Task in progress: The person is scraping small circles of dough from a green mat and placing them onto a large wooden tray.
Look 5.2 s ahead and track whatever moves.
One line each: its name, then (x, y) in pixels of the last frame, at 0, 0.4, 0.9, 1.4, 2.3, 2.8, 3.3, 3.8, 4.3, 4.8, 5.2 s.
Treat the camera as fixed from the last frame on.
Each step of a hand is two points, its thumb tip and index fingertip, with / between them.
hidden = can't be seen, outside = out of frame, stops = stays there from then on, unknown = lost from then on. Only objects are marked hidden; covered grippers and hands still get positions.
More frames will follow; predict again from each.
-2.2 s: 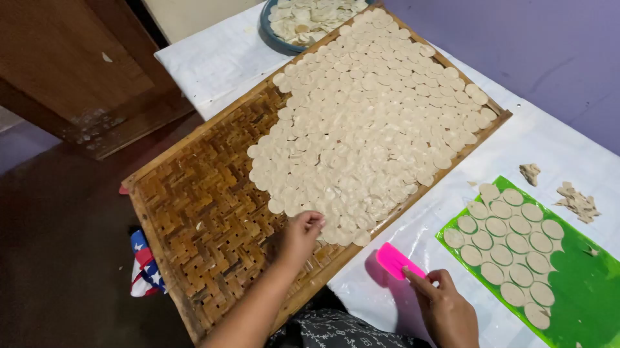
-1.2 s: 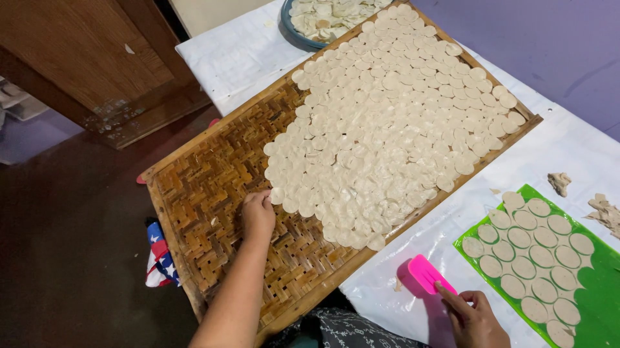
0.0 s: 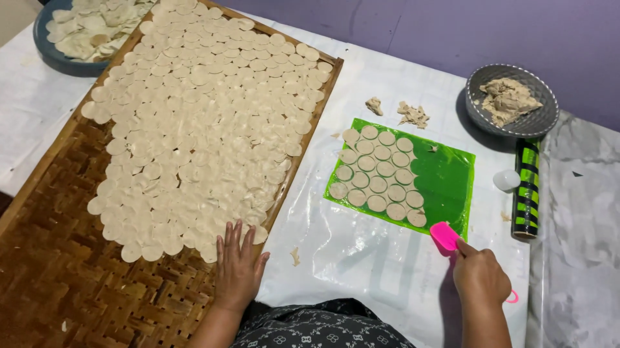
pink spatula: (449, 239) (436, 238) (427, 230) (334, 250) (333, 242) (334, 242) (334, 243) (398, 223) (434, 227) (438, 201) (421, 201)
dough circle: (417, 218) (417, 218) (414, 215) (310, 243) (163, 262) (121, 256) (109, 266) (103, 260) stops
left hand: (268, 254)/(251, 226) (267, 253)/(250, 226) (262, 253)/(246, 227) (285, 236)/(301, 240) (167, 259)/(166, 256) (108, 261)/(108, 260) (115, 261)/(91, 255) (269, 265)/(252, 236) (270, 263)/(252, 232) (267, 263)/(248, 232) (264, 262)/(245, 232)
right hand: (458, 253)/(458, 242) (451, 250)/(445, 241) (439, 246)/(437, 235) (356, 263)/(341, 247) (354, 257)/(342, 240) (354, 255)/(345, 239) (356, 258)/(344, 241) (411, 238)/(411, 225) (441, 241)/(443, 232) (447, 213)/(447, 205) (431, 210)/(433, 203)

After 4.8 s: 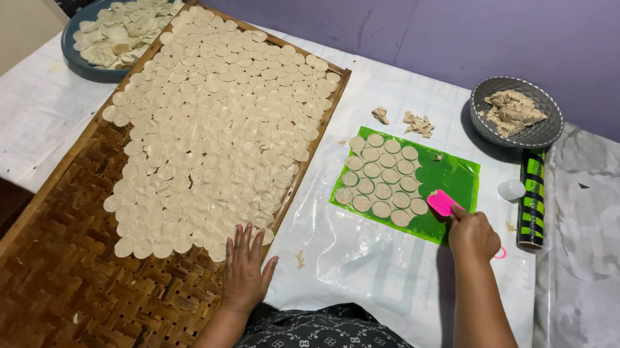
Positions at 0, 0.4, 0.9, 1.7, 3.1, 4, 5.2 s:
pink spatula: (445, 205) (427, 205) (435, 190) (457, 168) (456, 158) (428, 165) (313, 226)
dough circle: (410, 153) (410, 153) (410, 153) (410, 153) (410, 153) (410, 153) (291, 229)
dough scrap: hidden (416, 194) (423, 180) (446, 157) hidden hidden hidden
left hand: (276, 258)/(259, 227) (274, 257)/(257, 227) (272, 256)/(254, 227) (271, 256)/(253, 227) (270, 261)/(253, 234) (272, 257)/(256, 229) (279, 223)/(291, 224)
right hand: (453, 216)/(454, 209) (438, 213)/(440, 207) (443, 200)/(444, 195) (462, 178)/(464, 172) (460, 163)/(459, 172) (441, 170)/(435, 169) (335, 234)/(320, 223)

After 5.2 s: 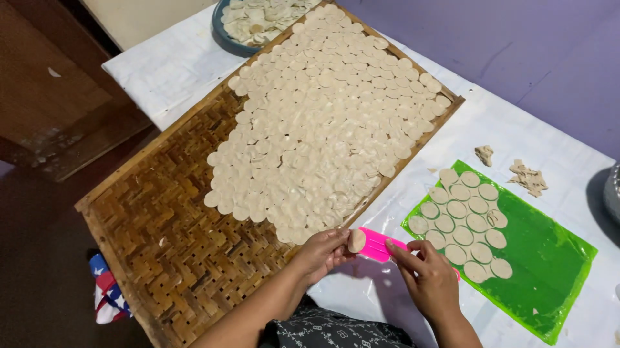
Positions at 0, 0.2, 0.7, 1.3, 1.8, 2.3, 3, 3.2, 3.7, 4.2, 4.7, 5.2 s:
pink spatula: (380, 246) (368, 247) (368, 247) (391, 257) (389, 257) (466, 266) (517, 292) (509, 291) (490, 265) (375, 249) (379, 252) (404, 256)
dough circle: (356, 241) (346, 241) (259, 206) (217, 176) (212, 176) (207, 172) stops
dough circle: (501, 268) (501, 268) (501, 268) (501, 268) (501, 268) (501, 268) (501, 268) (501, 268) (480, 248) (353, 241) (291, 217) (211, 194)
left hand: (344, 230)/(354, 235) (342, 237)/(345, 235) (260, 204)/(259, 201) (209, 175)/(209, 173) (207, 179)/(194, 166) (329, 235)/(317, 204) (335, 245)/(323, 210) (334, 245)/(323, 209) (334, 239)/(334, 215) (347, 232)/(354, 234) (294, 218)/(295, 214) (204, 206)/(208, 194)
right hand: (399, 263)/(388, 246) (385, 264)/(377, 248) (385, 264)/(380, 248) (407, 277)/(404, 259) (405, 275)/(402, 257) (477, 288)/(480, 276) (531, 314)/(528, 305) (524, 312)/(518, 303) (498, 288)/(502, 278) (393, 267)/(385, 250) (395, 272)/(391, 255) (419, 279)/(416, 260)

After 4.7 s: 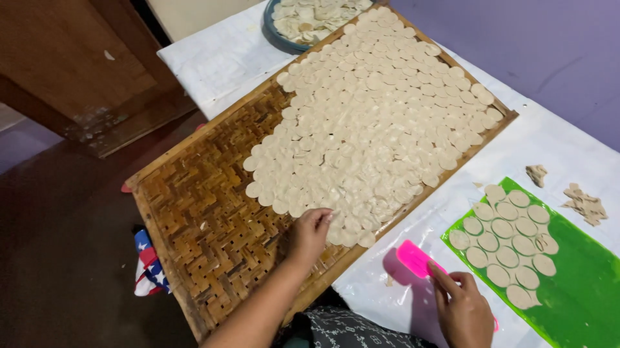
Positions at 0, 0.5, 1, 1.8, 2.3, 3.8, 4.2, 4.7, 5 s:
pink spatula: (418, 261) (439, 268) (439, 270) (559, 334) (543, 307) (590, 255) (568, 299) (552, 284) (554, 280)
dough circle: (330, 216) (252, 184) (250, 181) stops
dough scrap: (534, 298) (534, 298) (534, 298) (534, 298) (537, 290) hidden (583, 279) (583, 279) hidden
left hand: (332, 217)/(332, 213) (243, 195)/(247, 184) (244, 196)/(237, 174) (360, 243)/(348, 209) (359, 241)/(346, 209) (354, 241)/(341, 210) stops
right hand: (434, 284)/(430, 266) (454, 294)/(452, 274) (453, 294)/(453, 275) outside (545, 326)/(553, 319) (597, 277)/(599, 263) (562, 314)/(575, 310) (549, 300)/(558, 297) (547, 291)/(559, 285)

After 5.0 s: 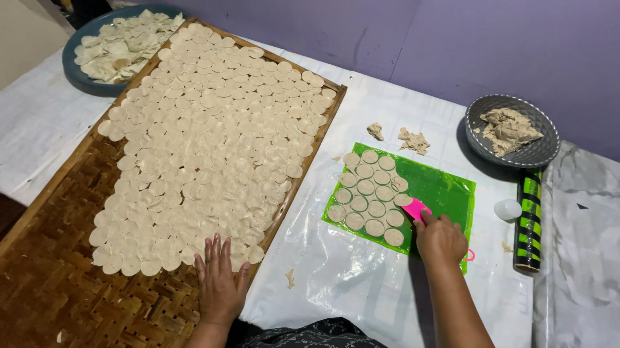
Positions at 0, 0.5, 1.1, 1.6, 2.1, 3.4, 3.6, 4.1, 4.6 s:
pink spatula: (418, 211) (345, 225) (303, 256) (320, 252) (329, 251) (419, 253) (417, 248) (389, 239) (306, 271)
dough circle: (403, 200) (322, 219) (277, 257) (198, 274) (190, 271) stops
dough circle: (393, 237) (393, 237) (393, 237) (393, 237) (393, 237) (393, 237) (398, 232) (369, 228) (285, 271)
left hand: (247, 263)/(224, 239) (267, 241)/(283, 240) (272, 258)/(270, 254) (195, 276)/(193, 271) (183, 278)/(183, 269) (255, 270)/(254, 252) (255, 269)/(254, 252) (267, 260)/(268, 242) (286, 261)/(291, 260)
right hand: (417, 222)/(424, 213) (352, 244)/(352, 225) (315, 272)/(309, 253) (334, 269)/(329, 250) (343, 269)/(339, 250) (423, 268)/(430, 258) (421, 263)/(428, 252) (395, 260)/(397, 244) (321, 288)/(312, 269)

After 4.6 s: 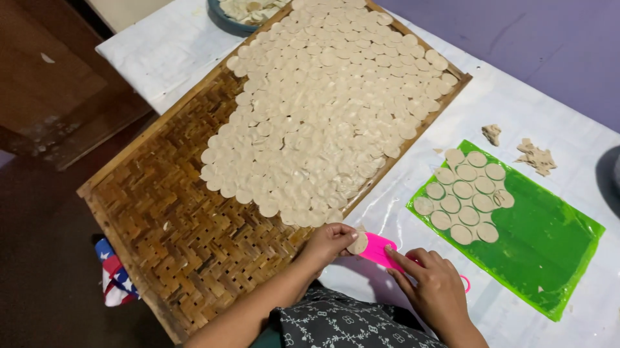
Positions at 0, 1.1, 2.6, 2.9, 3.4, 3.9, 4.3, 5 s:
pink spatula: (381, 250) (394, 248) (499, 253) (506, 255) (403, 242) (372, 248) (389, 250) (395, 248)
dough circle: (356, 243) (253, 211) stops
dough circle: (487, 232) (487, 232) (487, 233) (495, 233) (383, 231) (345, 233) (292, 230) (275, 220)
left hand: (355, 234)/(358, 236) (250, 216)/(247, 206) (319, 234)/(321, 220) (320, 233)/(322, 219) (353, 224)/(368, 235) (343, 235)/(343, 233) (290, 234)/(289, 228) (278, 229)/(268, 211)
right hand: (391, 271)/(388, 250) (403, 268)/(402, 249) (495, 267)/(506, 260) (502, 266)/(514, 261) (411, 267)/(413, 242) (384, 269)/(382, 250) (400, 271)/(400, 252) (404, 270)/(405, 249)

